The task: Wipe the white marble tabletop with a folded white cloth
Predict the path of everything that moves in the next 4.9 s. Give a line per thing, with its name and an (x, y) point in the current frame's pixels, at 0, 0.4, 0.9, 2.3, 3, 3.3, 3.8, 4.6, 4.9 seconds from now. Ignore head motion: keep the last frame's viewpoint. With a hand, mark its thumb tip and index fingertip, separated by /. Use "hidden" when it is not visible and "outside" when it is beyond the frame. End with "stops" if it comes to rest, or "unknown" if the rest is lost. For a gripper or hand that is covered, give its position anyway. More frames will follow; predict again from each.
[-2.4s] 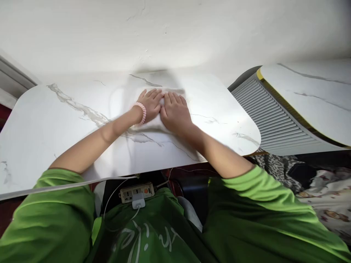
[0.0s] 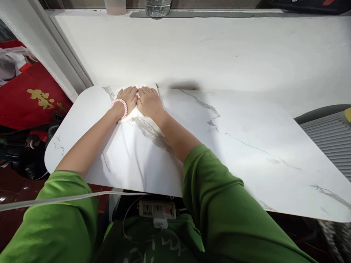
folded white cloth: (138, 103) (95, 137) (92, 120) (159, 107) (181, 167) (189, 142) (195, 104) (222, 142) (217, 112)
left hand: (135, 96)/(139, 92) (92, 130)/(99, 120) (93, 112)/(97, 105) (159, 101)/(162, 95) (188, 163)/(191, 143) (194, 137)/(195, 123) (195, 98)/(199, 92) (228, 136)/(227, 122) (224, 104)/(223, 96)
right hand: (140, 99)/(139, 91) (93, 135)/(99, 118) (92, 116)/(97, 105) (162, 103)/(157, 95) (186, 168)/(182, 144) (197, 139)/(191, 122) (199, 98)/(195, 91) (230, 139)/(224, 123) (227, 108)/(221, 97)

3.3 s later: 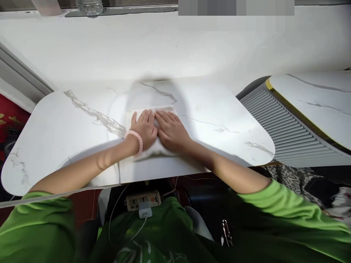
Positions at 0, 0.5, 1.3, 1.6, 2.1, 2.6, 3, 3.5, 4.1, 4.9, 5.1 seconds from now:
folded white cloth: (152, 131) (155, 96) (179, 125) (174, 101) (200, 136) (231, 130) (201, 94) (198, 115) (184, 116) (168, 132) (166, 148)
left hand: (154, 126)/(155, 113) (153, 91)/(156, 86) (181, 119)/(180, 107) (175, 93)/(175, 86) (211, 130)/(205, 116) (232, 120)/(229, 109) (205, 87)/(205, 80) (203, 110)/(201, 100) (184, 110)/(186, 100) (170, 126)/(172, 114) (168, 143)/(169, 128)
right hand: (157, 127)/(150, 113) (155, 91)/(153, 85) (183, 121)/(178, 109) (178, 95)/(174, 87) (211, 134)/(204, 116) (234, 123)/(227, 107) (208, 88)/(204, 80) (205, 113)/(200, 99) (188, 112)/(182, 100) (174, 128)/(171, 115) (171, 146)/(169, 129)

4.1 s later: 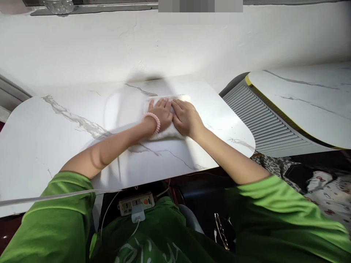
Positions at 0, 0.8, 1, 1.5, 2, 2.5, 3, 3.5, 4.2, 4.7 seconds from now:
folded white cloth: (169, 117) (154, 134) (152, 152) (139, 116) (136, 110) (133, 156) (112, 107) (113, 121) (97, 118) (92, 120)
left hand: (169, 112)/(170, 101) (156, 129)/(157, 116) (153, 147)/(155, 131) (137, 112)/(139, 102) (133, 107)/(135, 98) (130, 152)/(132, 136) (107, 103)/(111, 95) (109, 116)/(113, 106) (93, 112)/(96, 103) (87, 114)/(91, 105)
right hand: (172, 113)/(166, 101) (159, 131)/(156, 117) (156, 149)/(154, 132) (142, 112)/(139, 102) (138, 108)/(136, 97) (133, 155)/(131, 136) (112, 103)/(110, 95) (114, 117)/(113, 106) (96, 116)/(93, 107) (91, 116)/(90, 105)

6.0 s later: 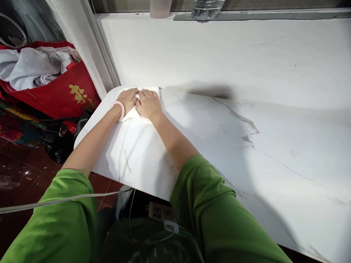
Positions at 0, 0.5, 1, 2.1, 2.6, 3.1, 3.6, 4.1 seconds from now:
folded white cloth: (137, 104) (157, 158) (180, 123) (216, 171) (216, 112) (233, 165) (249, 151) (244, 123)
left hand: (135, 98)/(140, 92) (158, 152)/(160, 135) (181, 116)/(184, 107) (222, 166)/(222, 145) (217, 104)/(217, 97) (239, 161)/(237, 141) (260, 141)/(258, 128) (253, 115)/(248, 104)
right hand: (139, 100)/(139, 93) (161, 157)/(159, 137) (185, 120)/(181, 108) (222, 172)/(217, 148) (223, 108)/(217, 98) (246, 169)/(239, 146) (265, 146)/(258, 130) (257, 119)/(249, 107)

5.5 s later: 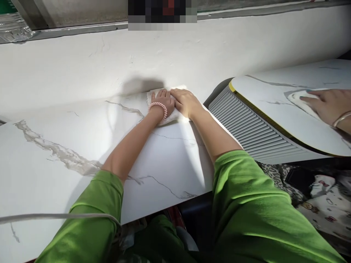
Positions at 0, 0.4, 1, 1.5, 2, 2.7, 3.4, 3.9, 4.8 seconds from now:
folded white cloth: (169, 106) (165, 125) (150, 158) (135, 117) (128, 180) (106, 122) (102, 189) (94, 155) (75, 194)
left hand: (170, 99)/(168, 92) (165, 120)/(164, 109) (151, 154)/(151, 137) (132, 113)/(134, 103) (128, 174)/(129, 154) (100, 118)/(104, 109) (99, 183)/(104, 162) (87, 149)/(91, 136) (67, 187)/(75, 165)
right hand: (172, 101)/(167, 92) (169, 122)/(163, 109) (154, 156)/(148, 138) (137, 113)/(133, 104) (129, 179)/(126, 156) (105, 119)/(102, 112) (101, 188)/(102, 163) (91, 151)/(89, 139) (71, 191)/(73, 167)

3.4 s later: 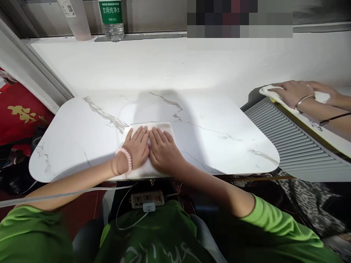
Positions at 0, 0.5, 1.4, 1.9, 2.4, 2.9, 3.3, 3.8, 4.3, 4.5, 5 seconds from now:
folded white cloth: (147, 150) (139, 128) (127, 149) (114, 125) (112, 114) (68, 157) (71, 140) (86, 114) (94, 131) (103, 156) (106, 115)
left hand: (147, 144)/(150, 132) (136, 121)/(139, 113) (124, 141)/(128, 129) (111, 120)/(114, 112) (108, 109)/(113, 102) (63, 149)/(70, 137) (66, 133)/(72, 124) (81, 108)/(85, 102) (90, 127)/(94, 118) (99, 149)/(101, 136) (104, 110)/(107, 103)
right hand: (149, 147)/(149, 132) (140, 122)/(137, 114) (127, 144)/(127, 130) (113, 122)/(113, 113) (111, 110)/(112, 102) (63, 154)/(68, 136) (67, 136)/(70, 125) (83, 108)/(85, 105) (92, 128)/(92, 118) (102, 153)/(99, 137) (106, 111)/(106, 105)

